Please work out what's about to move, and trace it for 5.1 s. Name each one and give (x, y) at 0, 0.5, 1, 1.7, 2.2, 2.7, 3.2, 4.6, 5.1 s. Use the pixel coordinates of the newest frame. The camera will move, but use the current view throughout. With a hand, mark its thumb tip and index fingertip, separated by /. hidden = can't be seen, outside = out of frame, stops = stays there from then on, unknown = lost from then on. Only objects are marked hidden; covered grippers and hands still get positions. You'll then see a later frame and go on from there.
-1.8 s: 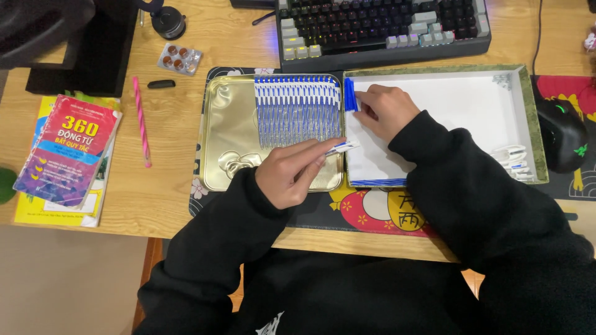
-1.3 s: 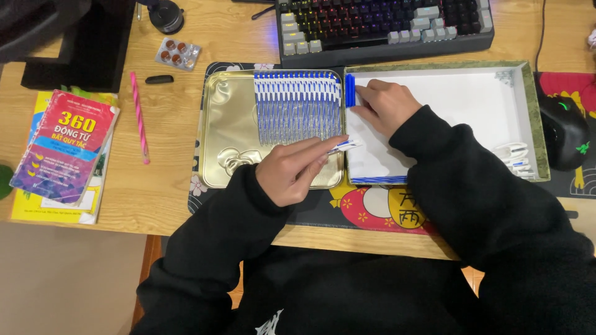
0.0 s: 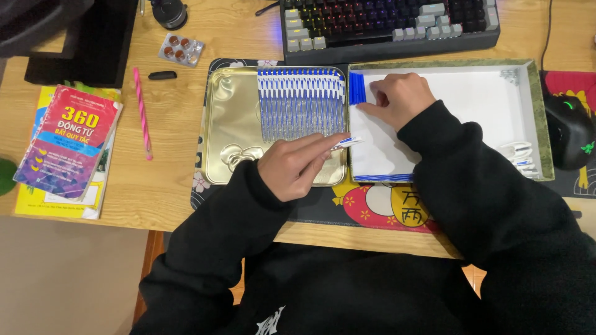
clear pen barrel with white clip: (331, 148) (331, 148) (331, 154) (317, 123) (317, 124) (319, 126) (326, 140) (331, 150) (333, 151)
thin blue ink refill: hidden hidden hidden (397, 120) (385, 159) (387, 176) stops
tiny metal pen spring: hidden hidden hidden hidden hidden hidden hidden (441, 103) (506, 77)
left hand: (326, 151)/(347, 135) (326, 142)/(349, 140) (339, 155)/(351, 158) (294, 123)/(332, 116) (311, 127)/(334, 122) (314, 131)/(335, 124) (326, 142)/(346, 140) (333, 139)/(356, 148) (333, 140)/(358, 147)
right hand: (363, 105)/(373, 96) (367, 150)/(360, 139) (368, 163)/(361, 157) (439, 133)/(430, 123) (398, 164)/(394, 150) (393, 177)/(390, 173) (386, 158)/(381, 153) (444, 102)/(450, 96) (510, 75)/(517, 79)

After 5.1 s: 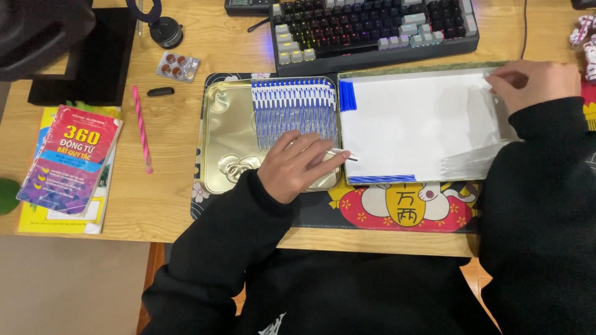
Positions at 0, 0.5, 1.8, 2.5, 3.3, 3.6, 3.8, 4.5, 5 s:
clear pen barrel with white clip: (323, 154) (323, 156) (346, 166) (459, 128) (476, 152) stops
left hand: (324, 145)/(346, 150) (323, 146)/(347, 149) (338, 164)/(354, 153) (315, 145)/(338, 142) (306, 147)/(327, 143) (307, 146)/(326, 144) (302, 145)/(322, 139) (254, 119)/(257, 107) (257, 120)/(259, 108)
right hand: (490, 77)/(497, 80) (503, 64)/(507, 68) (359, 172)/(352, 162) (471, 130)/(478, 112) (477, 124)/(474, 116) (475, 128)/(474, 122) (477, 127)/(477, 122) (481, 119)/(484, 107) (481, 118)/(483, 105)

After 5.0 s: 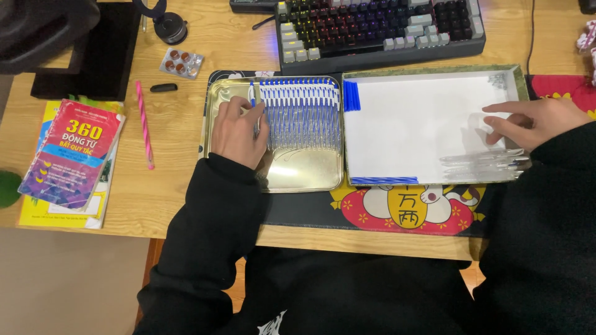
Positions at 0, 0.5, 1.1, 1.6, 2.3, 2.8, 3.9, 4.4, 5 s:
blue and white click pen: (254, 114) (252, 115) (240, 119) (276, 114) (327, 156) (327, 156) (299, 109) (298, 108) (271, 100)
left hand: (261, 117)/(264, 106) (255, 115)/(252, 103) (234, 120)/(232, 105) (278, 118)/(279, 108) (304, 134)/(310, 130) (325, 168)/(305, 169) (298, 131)/(289, 139) (297, 129)/(287, 137) (271, 115)/(267, 124)
right hand: (487, 121)/(489, 108) (486, 123)/(490, 105) (488, 120)/(486, 98) (455, 131)/(447, 116) (343, 183)/(341, 177) (345, 182)/(340, 176) (319, 189)/(332, 162) (317, 183)/(327, 149) (318, 185)/(322, 150)

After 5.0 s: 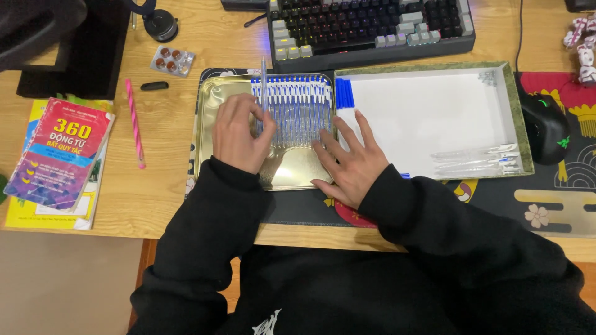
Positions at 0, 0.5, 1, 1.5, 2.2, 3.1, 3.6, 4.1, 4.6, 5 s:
blue and white click pen: (264, 97) (267, 103) (273, 103) (286, 96) (330, 146) (314, 142) (311, 139) (314, 140) (317, 144) (322, 156)
small blue pen plunger: hidden hidden hidden hidden (299, 132) (345, 120) (341, 116) (338, 115) (348, 124) (371, 106)
left hand: (264, 112)/(260, 121) (269, 117)/(261, 127) (272, 118)/(266, 127) (281, 117)/(279, 124) (312, 155)/(308, 151) (314, 147)/(327, 126) (309, 145)/(323, 122) (309, 148)/(322, 122) (311, 151)/(329, 130) (312, 159)/(333, 145)
right hand: (312, 182)/(315, 147) (310, 184)/(309, 149) (309, 186)/(306, 152) (309, 177)/(305, 154) (330, 150)/(328, 142) (317, 185)/(311, 184) (318, 188)/(315, 187) (322, 184)/(329, 191) (355, 124)/(358, 159) (351, 129)/(375, 162)

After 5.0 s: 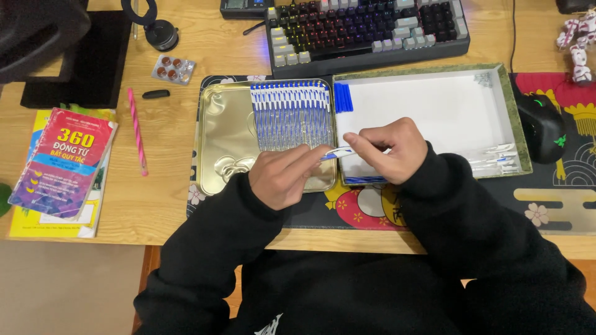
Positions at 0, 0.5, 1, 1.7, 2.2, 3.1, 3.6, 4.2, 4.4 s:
blue and white click pen: (321, 158) (304, 140) (305, 141) stops
small blue pen plunger: (369, 108) (390, 92) (373, 108) (367, 116) (355, 110) (353, 93) (357, 87) (358, 100) (353, 101)
left hand: (312, 162)/(332, 148) (294, 147)/(311, 134) (302, 147)/(312, 132) (307, 149)/(318, 133) stops
right hand: (350, 131)/(373, 163) (399, 78)/(406, 104) (379, 113)/(387, 111) (371, 130)/(377, 126) (359, 102)/(365, 104) (348, 110)/(349, 104) (362, 100)/(366, 94) (361, 105)/(361, 96) (358, 109)/(358, 96)

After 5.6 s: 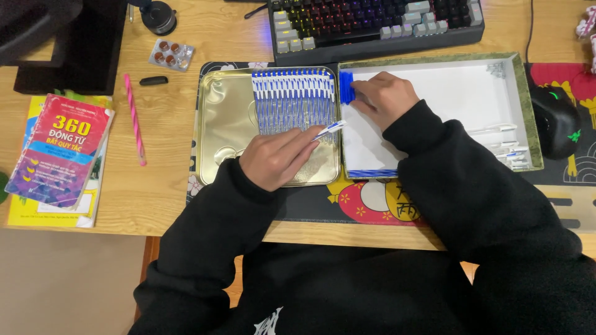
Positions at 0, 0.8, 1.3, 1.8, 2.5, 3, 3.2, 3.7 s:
right hand: (354, 102)/(354, 87) (353, 103)/(354, 94) (372, 96)/(371, 92) (471, 109)/(481, 127) (491, 105)/(489, 119) (493, 105)/(491, 111) (493, 107)/(494, 115) (405, 132)/(396, 115)

